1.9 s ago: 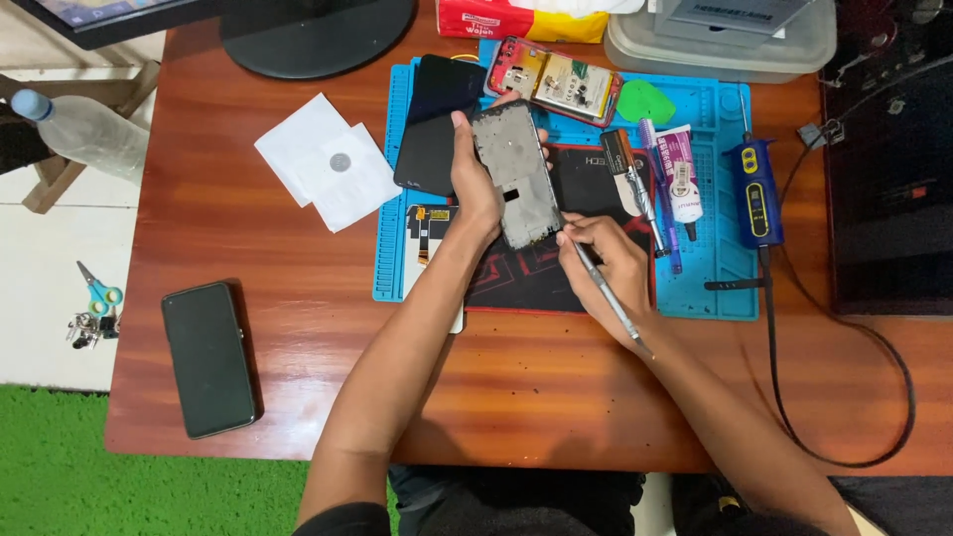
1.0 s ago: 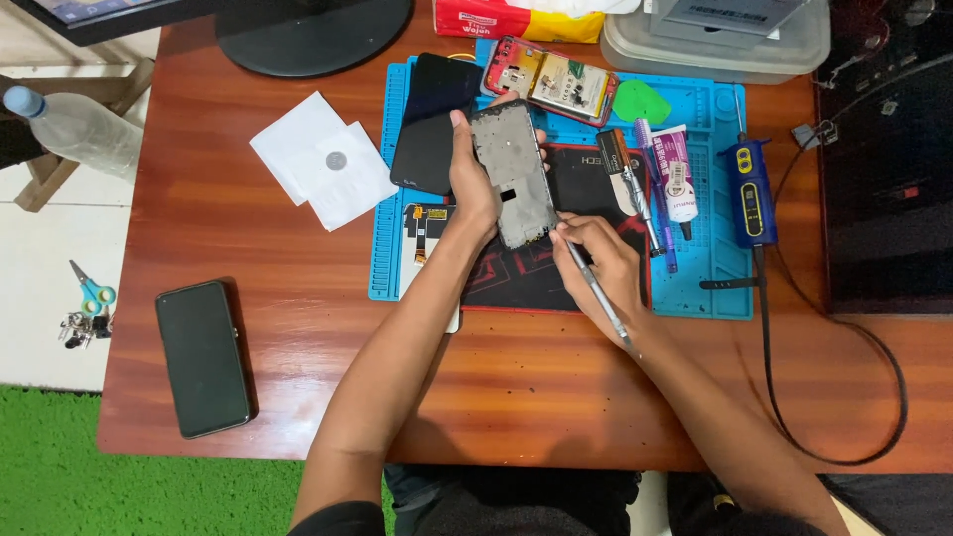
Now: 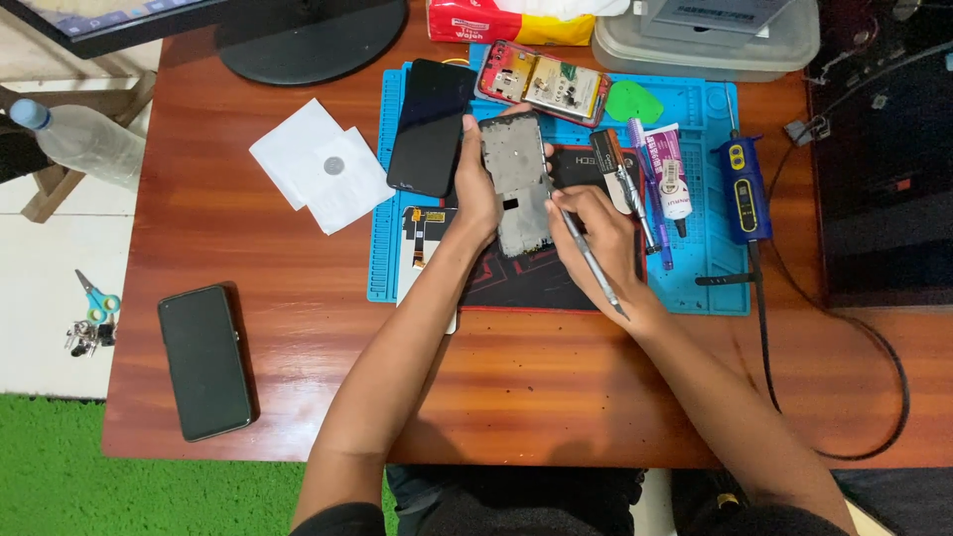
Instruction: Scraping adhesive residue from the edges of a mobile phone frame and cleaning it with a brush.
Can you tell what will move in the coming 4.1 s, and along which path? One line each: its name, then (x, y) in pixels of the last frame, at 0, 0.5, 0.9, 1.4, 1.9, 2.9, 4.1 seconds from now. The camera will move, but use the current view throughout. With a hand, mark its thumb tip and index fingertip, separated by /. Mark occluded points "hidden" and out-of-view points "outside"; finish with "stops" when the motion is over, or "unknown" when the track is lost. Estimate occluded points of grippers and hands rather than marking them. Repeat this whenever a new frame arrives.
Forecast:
gray metal phone frame: (518, 185) (518, 185) (523, 189) (511, 166) (506, 161) (518, 172) (521, 177)
silver craft knife: (585, 253) (573, 234) (579, 228) (622, 227) (600, 261) (557, 279) (571, 285)
left hand: (463, 112)/(526, 101) (477, 107)/(513, 93) (496, 109)/(530, 103) (446, 103)/(514, 94) (449, 98)/(515, 77) (481, 97)/(538, 86) (495, 101)/(551, 96)
right hand: (551, 204)/(553, 205) (545, 186)/(549, 190) (551, 176)/(555, 179) (584, 171)/(571, 175) (560, 206)/(566, 194) (516, 243)/(516, 244) (514, 249)/(516, 249)

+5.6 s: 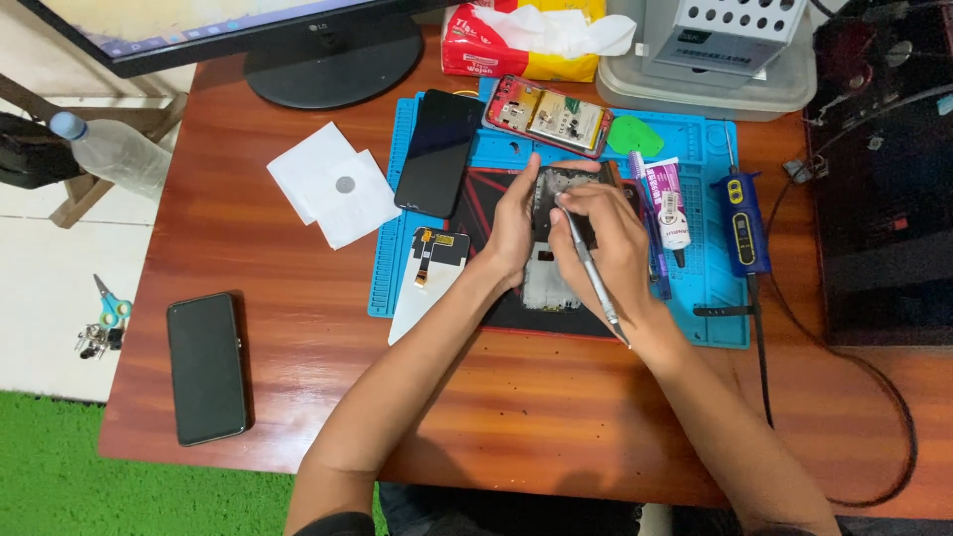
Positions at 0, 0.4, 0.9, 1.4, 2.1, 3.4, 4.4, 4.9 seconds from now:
gray metal phone frame: (554, 238) (551, 233) (547, 226) (545, 226) (546, 225) (542, 222) (549, 231) (550, 232)
silver craft knife: (590, 268) (588, 269) (583, 279) (591, 282) (586, 280) (604, 274) (611, 271) (616, 270)
left hand: (554, 151)/(598, 169) (532, 150)/(589, 163) (546, 168)/(581, 173) (494, 149)/(551, 163) (519, 141)/(580, 153) (526, 139)/(579, 157) (555, 170)/(594, 174) (549, 168)/(586, 181)
right hand: (558, 209)/(564, 205) (549, 216)/(557, 207) (542, 230)/(544, 220) (543, 231)/(547, 227) (535, 237)/(543, 233) (541, 251)/(543, 250) (544, 245)/(547, 242) (547, 240)/(551, 239)

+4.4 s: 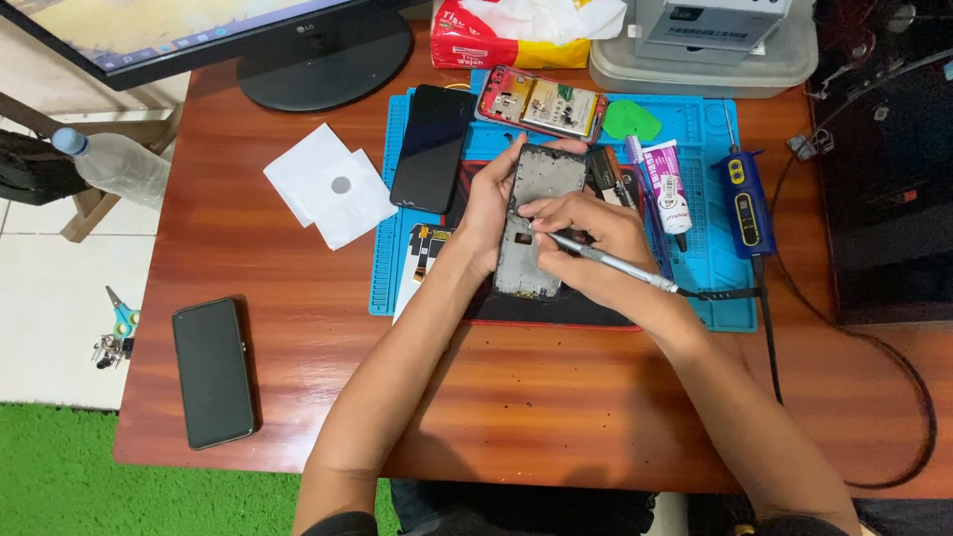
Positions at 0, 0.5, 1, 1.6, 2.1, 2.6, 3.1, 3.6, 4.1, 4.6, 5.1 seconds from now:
gray metal phone frame: (539, 220) (541, 221) (541, 220) (457, 146) (444, 147) (438, 147) (472, 167) (471, 168) (487, 171) (508, 188) (518, 211)
silver craft knife: (606, 258) (611, 257) (610, 258) (626, 251) (634, 265) (613, 246) (616, 238) (600, 240) stops
purple toothbrush: (652, 210) (652, 210) (652, 210) (652, 210) (652, 210) (652, 210) (652, 210) (652, 210) (664, 209) (680, 167) (608, 167)
left hand: (542, 158)/(581, 159) (537, 156)/(575, 167) (535, 140)/(595, 151) (362, 94)/(431, 48) (338, 123)/(391, 59) (338, 122)/(383, 66) (390, 125)/(438, 93) (392, 122)/(440, 92) (414, 108)/(472, 81) (459, 95)/(535, 99) (473, 105)/(569, 140)
right hand: (537, 234)/(538, 231) (539, 229)/(542, 229) (539, 228)/(543, 225) (563, 201)/(558, 194) (549, 225)/(546, 224) (545, 221)/(550, 208) (599, 242)/(625, 234) (602, 262)/(611, 235) (646, 213)/(658, 206) (675, 178)/(681, 179) (607, 173)/(600, 163)

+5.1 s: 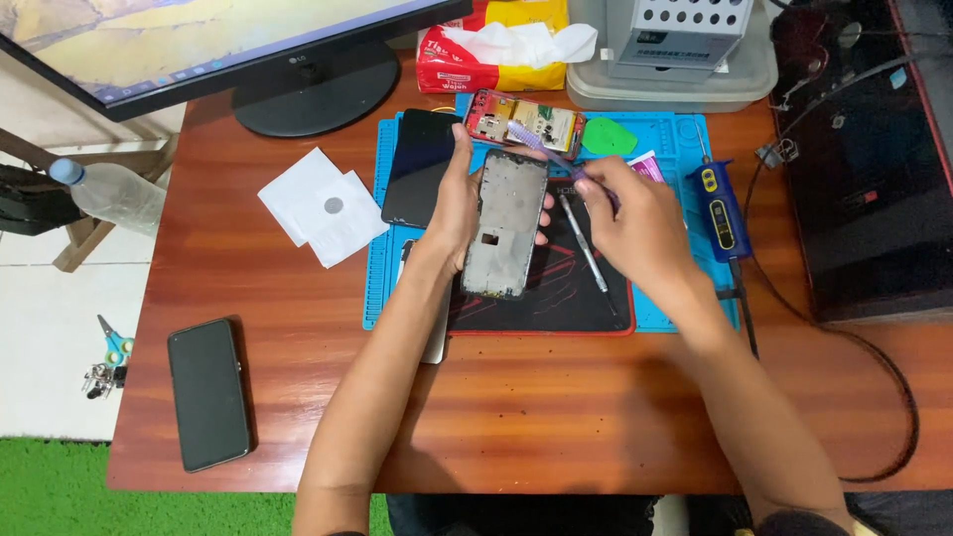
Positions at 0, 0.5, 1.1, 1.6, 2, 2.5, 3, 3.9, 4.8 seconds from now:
gray metal phone frame: (505, 223) (505, 234) (479, 218) (482, 213) (484, 211) (482, 209) (452, 176) (480, 191) (475, 192)
purple toothbrush: (578, 171) (578, 175) (595, 187) (579, 208) (581, 253) (579, 216) (563, 260) (564, 206) (533, 262)
left hand: (458, 125)/(549, 155) (467, 130)/(556, 176) (460, 120)/(533, 147) (456, 117)/(523, 134) (449, 118)/(521, 136) (441, 114)/(517, 131) (365, 125)/(429, 95) (417, 111)/(490, 107) (419, 117)/(485, 108)
right hand: (586, 185)/(579, 176) (582, 182)/(584, 176) (606, 189)/(608, 193) (601, 212)/(599, 221) (591, 254)/(593, 261) (595, 219)/(608, 232) (580, 265)/(580, 268) (585, 212)/(588, 223) (554, 271)/(560, 268)

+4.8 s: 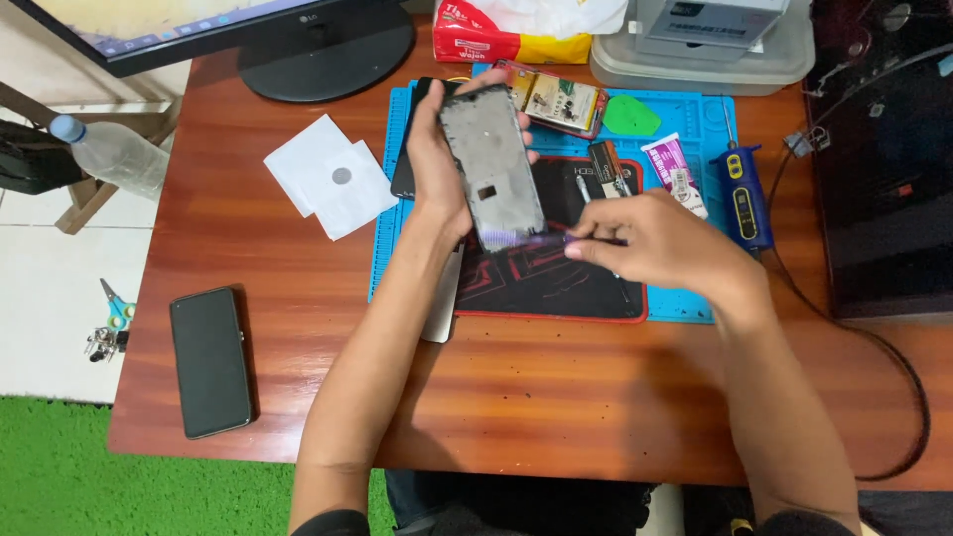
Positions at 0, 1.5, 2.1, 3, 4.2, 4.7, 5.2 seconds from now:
gray metal phone frame: (493, 167) (459, 149) (484, 157) (525, 185) (532, 185) (528, 187) (485, 157)
purple toothbrush: (569, 238) (572, 178) (551, 201) (549, 214) (555, 198) (544, 216) (572, 207)
left hand: (439, 83)/(509, 76) (373, 98)/(429, 55) (411, 88)/(475, 59) (474, 98)/(546, 91) (477, 111)/(541, 94) (475, 112)/(537, 95) (411, 78)/(481, 51)
right hand: (571, 254)/(577, 251) (569, 192)/(578, 198) (559, 213)/(573, 216) (539, 221)/(535, 198) (541, 215)/(552, 197) (545, 223)/(539, 205) (582, 206)/(580, 245)

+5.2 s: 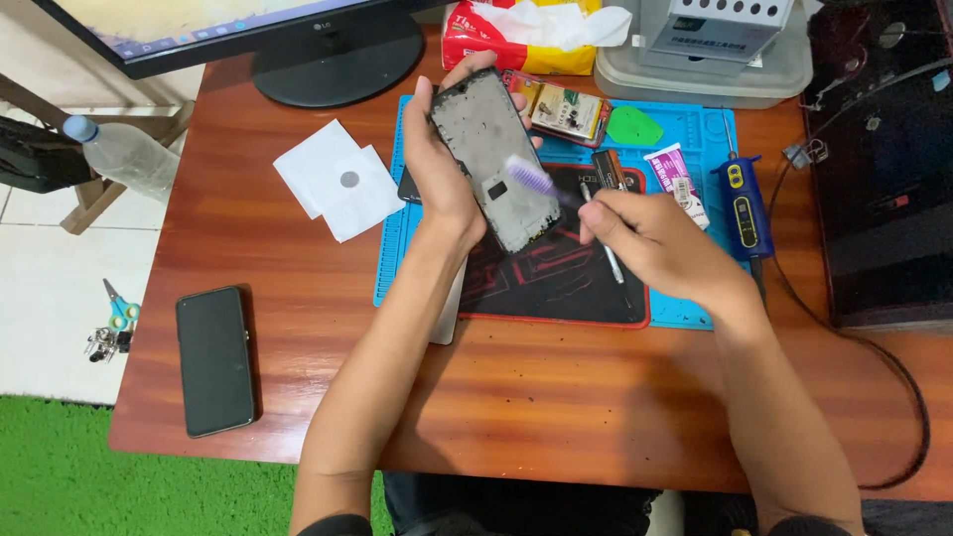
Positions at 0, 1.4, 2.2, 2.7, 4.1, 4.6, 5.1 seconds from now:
gray metal phone frame: (494, 159) (522, 194) (497, 183) (508, 194) (502, 185) (539, 219) (534, 221)
purple toothbrush: (578, 210) (609, 174) (595, 237) (610, 197) (710, 120) (758, 92) hidden
left hand: (425, 81)/(494, 57) (499, 84)/(576, 105) (465, 84)/(541, 102) (488, 96)/(555, 118) (517, 118)/(530, 100) (571, 183)/(552, 164) (568, 184)/(545, 171)
right hand: (588, 209)/(585, 248) (616, 178)/(644, 224) (585, 237)/(627, 277) (611, 196)/(603, 215) (723, 140)/(704, 132) (748, 116)/(757, 105) outside

